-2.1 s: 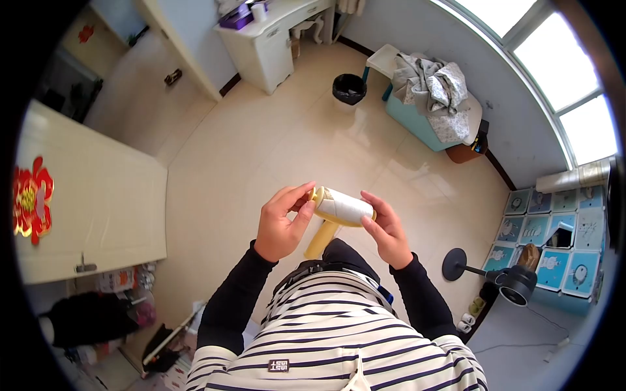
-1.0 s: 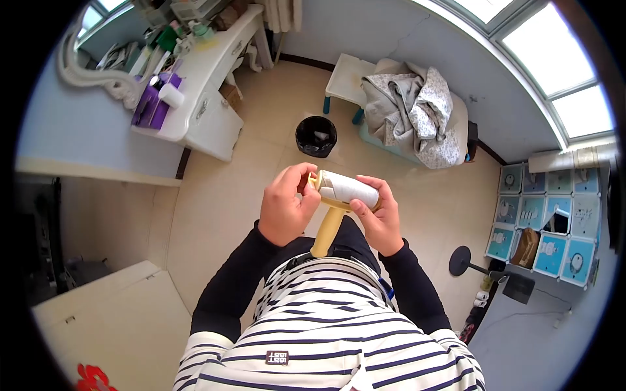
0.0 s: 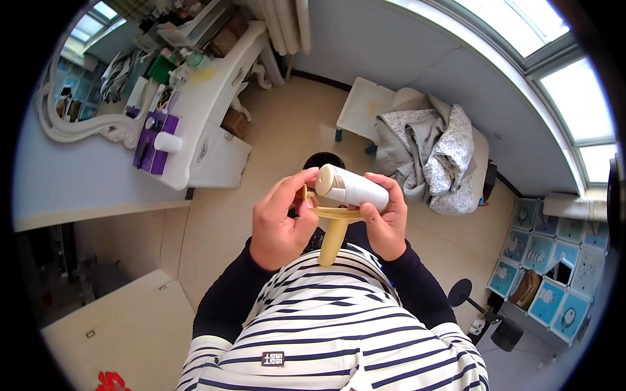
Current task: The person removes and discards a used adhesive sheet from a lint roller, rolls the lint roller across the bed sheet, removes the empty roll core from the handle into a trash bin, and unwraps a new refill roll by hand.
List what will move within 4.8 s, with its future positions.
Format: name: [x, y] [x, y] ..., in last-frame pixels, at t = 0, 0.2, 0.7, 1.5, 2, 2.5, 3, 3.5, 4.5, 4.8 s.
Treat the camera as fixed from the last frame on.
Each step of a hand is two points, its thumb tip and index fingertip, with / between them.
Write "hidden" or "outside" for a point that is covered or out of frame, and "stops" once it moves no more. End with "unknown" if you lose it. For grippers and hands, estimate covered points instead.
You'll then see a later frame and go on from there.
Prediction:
yellow lint roller handle: [337, 226] [324, 221] [309, 224] [308, 213] [310, 211] [317, 209] [313, 201] [302, 194] [272, 194] [274, 188]
white cardboard roll core: [355, 190] [346, 182] [325, 191] [297, 149] [321, 167] [348, 164] [349, 153] [349, 151] [328, 170] hidden
round pale yellow end cap: [325, 180] [318, 168] [286, 176] [253, 167] [275, 173] [295, 167] [281, 166] [278, 170] [254, 171] [257, 168]
left hand: [304, 202]/[312, 174] [297, 194]/[305, 160] [308, 199]/[307, 160] [267, 168]/[271, 138] [296, 186]/[293, 148] [284, 165]/[301, 154] [274, 163]/[284, 161] [275, 170]/[278, 164] [252, 172]/[251, 171] [256, 169]/[254, 167]
right hand: [361, 205]/[365, 177] [354, 201]/[360, 171] [334, 220]/[364, 161] [351, 179]/[337, 154] [347, 185]/[339, 148] [373, 171]/[354, 154] [382, 155]/[340, 152] [386, 147]/[340, 141] [338, 167]/[330, 176] [340, 166]/[331, 176]

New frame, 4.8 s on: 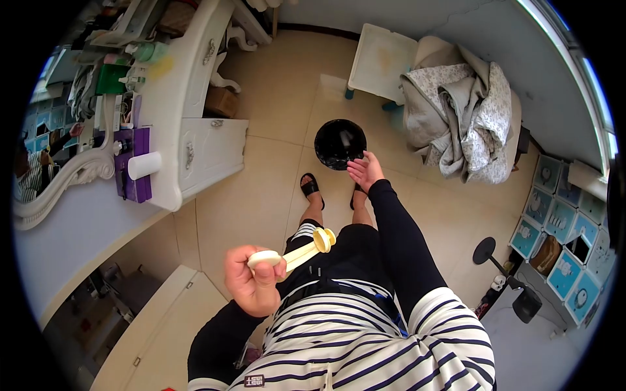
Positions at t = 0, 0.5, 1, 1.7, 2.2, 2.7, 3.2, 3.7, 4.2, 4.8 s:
yellow lint roller handle: [295, 258] [293, 273] [335, 351] [268, 325] [165, 227] [171, 149] [169, 100] [162, 100] stops
round pale yellow end cap: [264, 259] [245, 268] [295, 364] [194, 315] [128, 237] [136, 189] [146, 120] hidden hidden [154, 107]
left hand: [264, 270]/[258, 252] [240, 278]/[244, 256] [295, 379]/[294, 348] [196, 323]/[195, 305] [127, 246]/[131, 231] [139, 192]/[132, 184] [149, 118]/[144, 120] [157, 103]/[152, 108] [155, 113]/[149, 114] [176, 126]/[174, 119]
right hand: [365, 150]/[354, 159] [361, 198]/[327, 182] [373, 306]/[356, 294] [268, 281]/[262, 270] [168, 199]/[167, 190] [173, 131]/[179, 127] [171, 81]/[178, 78] [174, 87]/[186, 77] [168, 86]/[185, 73] [209, 84]/[219, 79]

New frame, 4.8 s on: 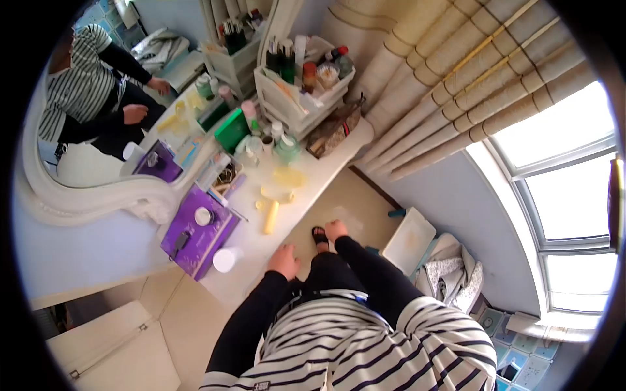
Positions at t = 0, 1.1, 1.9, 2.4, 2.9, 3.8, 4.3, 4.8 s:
wide white drawer: hidden [337, 201] [354, 214] stops
blue and white packet: hidden [355, 166] [355, 166] [355, 166] [355, 166] [361, 177] [355, 186] [359, 178]
left hand: [297, 258]/[292, 247] [329, 249]/[319, 243] [330, 248]/[325, 233] [319, 237]/[306, 227] [333, 238]/[323, 233] [327, 235]/[318, 225] [333, 234]/[330, 230] [343, 233]/[332, 215]
right hand: [322, 228]/[327, 225] [345, 213]/[341, 203] [357, 224]/[357, 218] [360, 202]/[358, 198] [342, 213]/[329, 203] [358, 200]/[358, 191] [357, 199]/[358, 194] [346, 195]/[336, 181]

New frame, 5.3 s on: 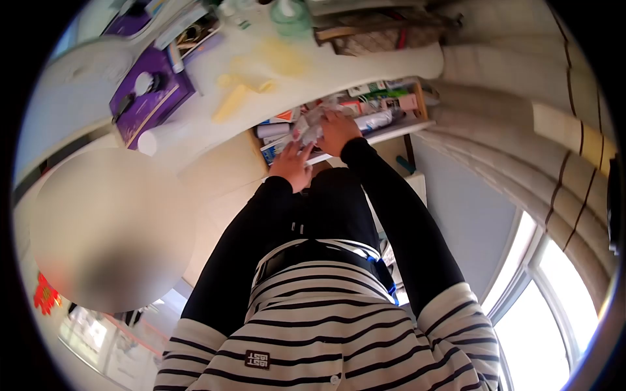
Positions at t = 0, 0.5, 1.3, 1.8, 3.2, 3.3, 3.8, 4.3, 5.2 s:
wide white drawer: [352, 144] [352, 144] [348, 120] [323, 96] hidden hidden hidden hidden hidden
small white drawer: hidden hidden hidden hidden [233, 164] [241, 176] [249, 192] [224, 209] [237, 195]
clear plastic bag: [310, 126] [321, 121] [294, 121] hidden hidden hidden hidden hidden hidden
pink cloth: hidden hidden hidden hidden [180, 194] [180, 194] [197, 204] [206, 200] [213, 192]
left hand: [307, 167]/[309, 143] [298, 173]/[315, 143] [283, 159]/[296, 140] [244, 192]/[245, 172] [193, 210]/[194, 193] [196, 208]/[197, 193] [204, 206]/[202, 192] [204, 202]/[205, 195] [203, 188]/[212, 176]
right hand: [320, 138]/[324, 121] [336, 134]/[342, 115] [344, 118]/[362, 119] [334, 83]/[327, 83] [229, 167]/[234, 164] [241, 174]/[245, 169] [248, 192]/[250, 189] [229, 198]/[230, 192] [226, 205]/[229, 202]

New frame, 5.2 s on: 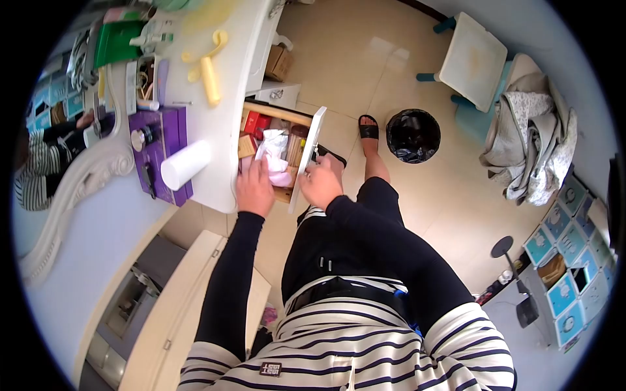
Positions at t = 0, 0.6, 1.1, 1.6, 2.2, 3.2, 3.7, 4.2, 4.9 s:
small white drawer: [307, 159] [264, 137] [257, 133] [252, 135] [269, 137] [262, 140] [236, 155] [242, 149] hidden
pink cloth: [278, 175] [244, 154] hidden hidden hidden hidden hidden hidden hidden
left hand: [265, 179]/[263, 160] [260, 178]/[248, 153] [249, 119]/[232, 90] [250, 161]/[244, 137] [259, 175]/[257, 152] [245, 181]/[241, 165] [274, 223]/[260, 208] [253, 235]/[242, 221] [198, 99]/[188, 95]
right hand: [302, 177]/[306, 174] [249, 171]/[246, 161] [262, 139]/[246, 147] [251, 145]/[257, 130] [273, 145]/[279, 134] [259, 169]/[258, 161] [227, 148]/[226, 153] [241, 134]/[251, 138] [230, 21]/[238, 13]

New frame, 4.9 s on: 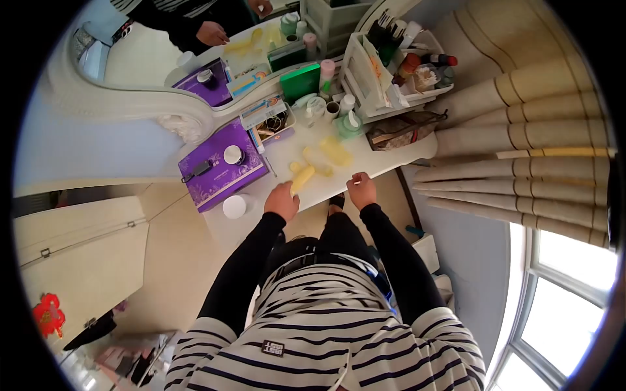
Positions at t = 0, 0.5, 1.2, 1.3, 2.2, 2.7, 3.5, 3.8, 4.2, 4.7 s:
yellow lint roller handle: [309, 172] [309, 172] [309, 172] [309, 172] [306, 168] [307, 167] [308, 166] [328, 158] stops
round pale yellow end cap: [294, 167] [296, 166] hidden hidden [341, 158] [341, 158] hidden hidden hidden hidden
left hand: [295, 196]/[290, 182] [296, 172]/[291, 163] [346, 158]/[338, 149] [337, 159]/[329, 151] [328, 175]/[322, 179] [332, 154]/[330, 149] [306, 182]/[300, 167] [324, 168]/[321, 153] [329, 168]/[326, 154] [329, 169]/[325, 156]
right hand: [347, 182]/[352, 179] [329, 191]/[334, 191] [346, 176]/[360, 160] [345, 176]/[358, 159] [330, 180]/[329, 181] [335, 182]/[341, 181] [339, 171]/[348, 155] stops

